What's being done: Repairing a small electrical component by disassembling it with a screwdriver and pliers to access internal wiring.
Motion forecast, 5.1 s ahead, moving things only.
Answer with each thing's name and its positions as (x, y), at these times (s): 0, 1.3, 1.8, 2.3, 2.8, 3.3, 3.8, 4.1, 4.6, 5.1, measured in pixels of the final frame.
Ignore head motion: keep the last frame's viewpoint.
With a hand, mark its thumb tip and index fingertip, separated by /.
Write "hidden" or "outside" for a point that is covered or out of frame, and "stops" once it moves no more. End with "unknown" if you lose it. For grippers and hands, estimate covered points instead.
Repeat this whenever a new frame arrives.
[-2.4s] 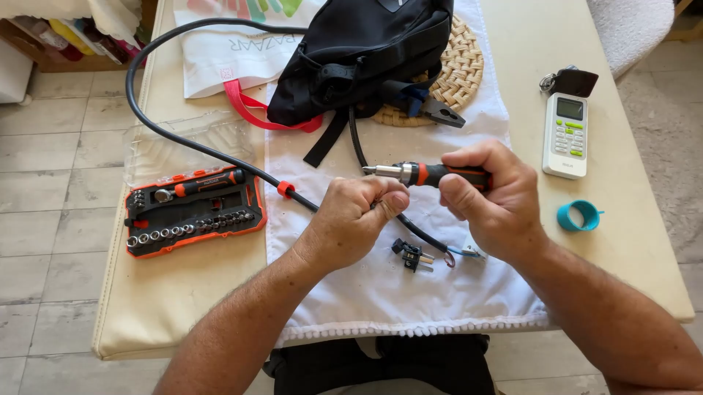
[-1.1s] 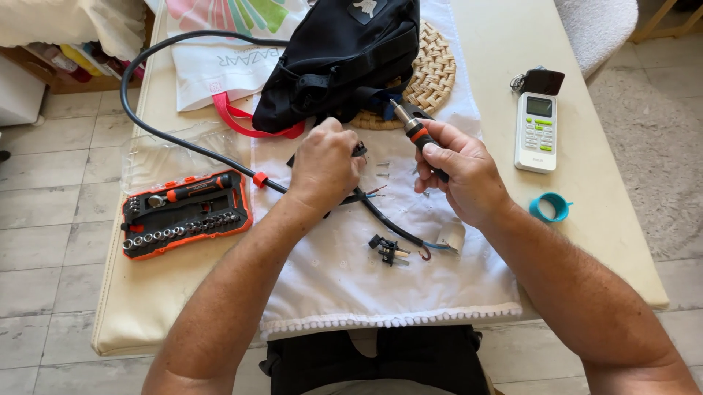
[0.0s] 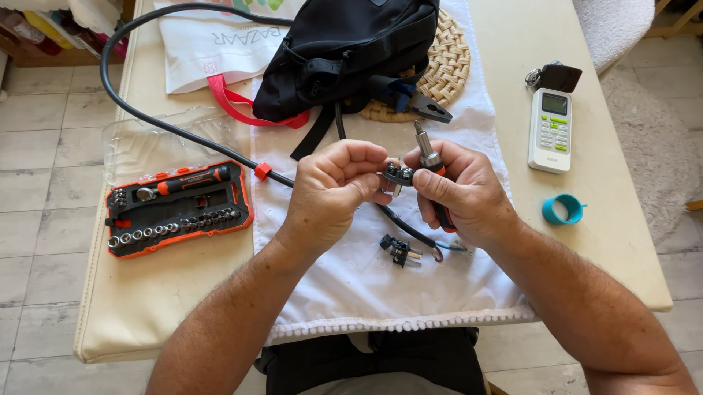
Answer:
black and orange screwdriver: (433, 167) (430, 173) (439, 166) (430, 168) (426, 186) (426, 181) (428, 181) (429, 187) (426, 191) (429, 187)
round black plug insert with metal pins: (397, 176) (391, 187) (400, 176) (386, 170) (361, 148) (364, 152) (365, 155) (365, 163) stops
left hand: (378, 178)/(386, 155) (384, 166)/(386, 170) (397, 181)/(405, 154) (395, 186)/(390, 154) (356, 153)/(374, 131) (360, 159)/(377, 135) (354, 158)/(370, 134) (351, 154)/(376, 148) (358, 160)/(375, 162) (362, 161)/(377, 159)
right hand: (417, 175)/(407, 169) (404, 184)/(405, 160) (412, 172)/(413, 147) (412, 187)/(418, 132) (435, 195)/(421, 167) (433, 192)/(419, 165) (437, 193)/(420, 168) (434, 196)/(419, 172) (416, 195)/(405, 172) (419, 197)/(415, 168)

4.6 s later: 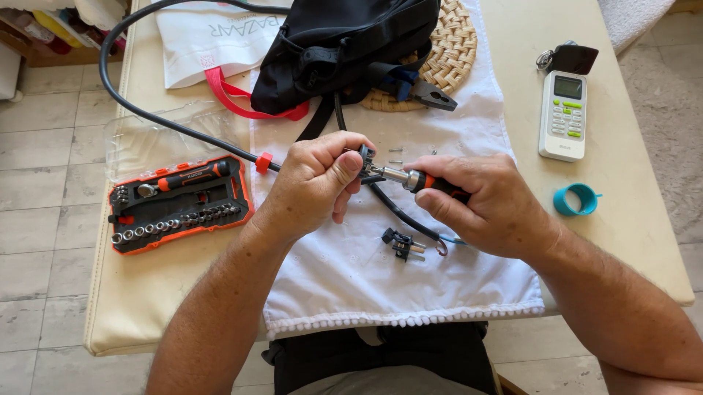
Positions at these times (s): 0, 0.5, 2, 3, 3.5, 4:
black and orange screwdriver: (427, 183) (431, 178) (428, 162) stops
left hand: (357, 152)/(375, 153) (361, 153)/(377, 150) (357, 146)/(371, 139) (350, 142)/(366, 132) (355, 144)/(371, 137) (356, 143)/(373, 136)
right hand: (417, 187)/(406, 163) (421, 189)/(416, 159) (426, 172)/(424, 140) (429, 169)/(429, 146) (430, 170)/(424, 144) (426, 170)/(427, 138)

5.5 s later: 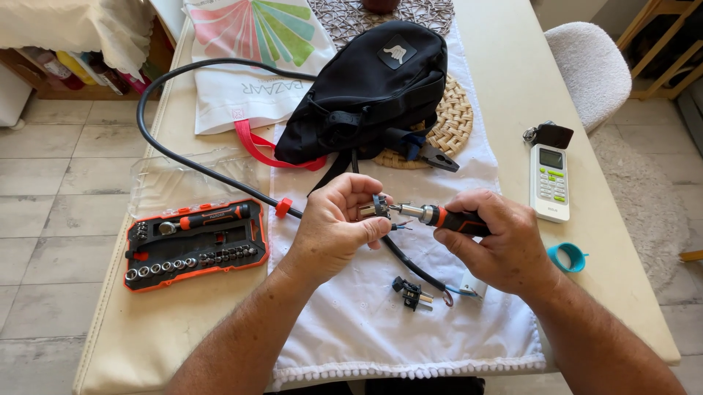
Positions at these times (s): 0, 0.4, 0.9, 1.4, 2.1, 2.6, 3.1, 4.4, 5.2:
black and orange screwdriver: (442, 217) (441, 219) (440, 226) (438, 231) (436, 233) (436, 233) (437, 234) (439, 225) (435, 222)
left hand: (391, 224)/(384, 190) (386, 220)/(387, 188) (388, 218)/(394, 181) (380, 210)/(392, 188) (379, 201)/(394, 191) (376, 200)/(394, 199) (379, 207)/(395, 202) (382, 209)/(394, 202) (379, 203)/(390, 196)
right hand: (440, 226)/(450, 205) (439, 227)/(448, 209) (446, 237)/(439, 232) (448, 230)/(427, 238) (440, 234)/(421, 236) (437, 233)/(421, 235) (437, 238)/(421, 225) (444, 229)/(433, 211) (432, 234)/(444, 210)

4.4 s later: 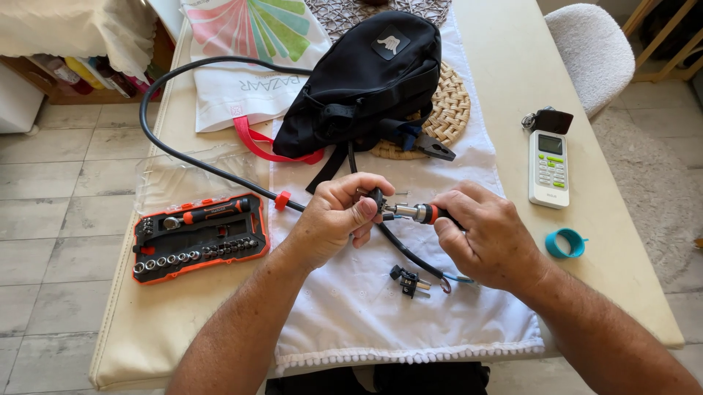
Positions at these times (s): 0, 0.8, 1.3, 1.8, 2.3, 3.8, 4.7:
black and orange screwdriver: (434, 214) (413, 218) (420, 213) (417, 207) (433, 203) (420, 210) (418, 190)
round black plug insert with metal pins: (376, 201) (373, 196) (376, 197) (373, 194) (373, 195) (371, 190) (348, 175)
left hand: (376, 199)/(389, 192) (373, 194)/(385, 187) (375, 194)/(387, 187) (372, 191)/(387, 183) (372, 191)/(387, 182) (369, 183)/(383, 175) (329, 162)/(364, 166)
right hand: (438, 218)/(428, 201) (428, 223)/(439, 199) (431, 224)/(440, 201) (428, 216)/(432, 190) (429, 215)/(435, 188) (424, 212)/(428, 187) (442, 188)/(440, 171)

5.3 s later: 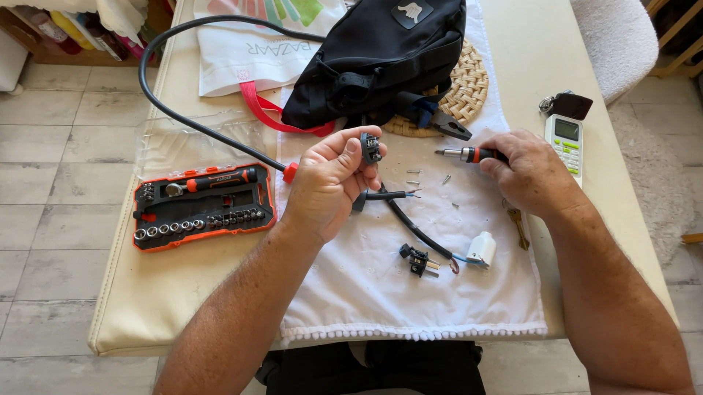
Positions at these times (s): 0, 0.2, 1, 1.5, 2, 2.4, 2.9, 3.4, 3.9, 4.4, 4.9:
round black plug insert with metal pins: (370, 148) (368, 144) (368, 144) (357, 136) (354, 136) (349, 131) (355, 143) (366, 145) (371, 150) stops
long black power cable: (171, 114) (171, 114) (168, 114) (161, 115) (161, 114) (174, 125) (172, 142) (172, 143) (177, 144) stops
dark plug cover: (359, 201) (359, 201) (355, 199) (352, 189) (352, 192) (364, 196) (385, 212) (386, 217) (391, 222) (394, 222) (396, 225)
left hand: (357, 139)/(379, 133) (357, 141)/(371, 123) (357, 137)/(367, 122) (339, 125)/(356, 116) (332, 124)/(354, 118) (337, 136)/(334, 119) (355, 157)/(337, 134) (376, 159)/(350, 136) (385, 166)/(355, 144) (387, 167)/(356, 147) (390, 165)/(366, 151)
right hand: (485, 163)/(477, 154) (482, 172)/(475, 159) (405, 202)/(399, 190) (413, 179)/(402, 168) (382, 192)/(377, 177) (426, 182)/(422, 167) (408, 171)/(407, 165) (391, 174)/(394, 172) (389, 178)/(394, 180) stops

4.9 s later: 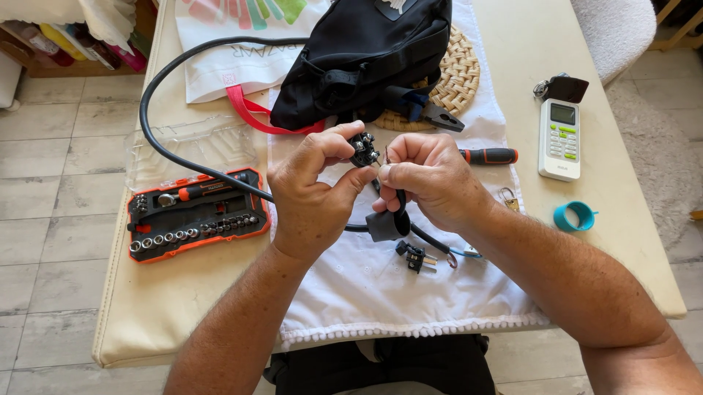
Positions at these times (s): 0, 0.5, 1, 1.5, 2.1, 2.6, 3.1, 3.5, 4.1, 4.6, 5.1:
round black plug insert with metal pins: (362, 148) (363, 149) (365, 150) (361, 149) (364, 145) (362, 147) (358, 153) (355, 157) (360, 161) (359, 166) (354, 167)
dark plug cover: (387, 225) (388, 225) (387, 227) (383, 226) (374, 225) (372, 225) (356, 234) (354, 237) (354, 240) (352, 247) (351, 248)
left hand: (378, 164)/(353, 152) (376, 167)/(351, 154) (377, 168)/(352, 145) (370, 165)/(349, 138) (365, 160)/(359, 127) (376, 171)/(358, 130) (366, 176)/(350, 136) (365, 181)/(351, 138) (368, 183)/(359, 140) (364, 187)/(359, 148) (358, 187)/(359, 147)
right hand: (379, 174)/(388, 176) (380, 171)/(389, 176) (377, 173)/(385, 177) (376, 171)/(378, 173) (378, 168)/(380, 170) (375, 170)/(382, 170) (365, 182)/(383, 180) (358, 191)/(362, 143) (365, 194)/(375, 172) (369, 190)/(374, 184) (375, 188)/(376, 185)

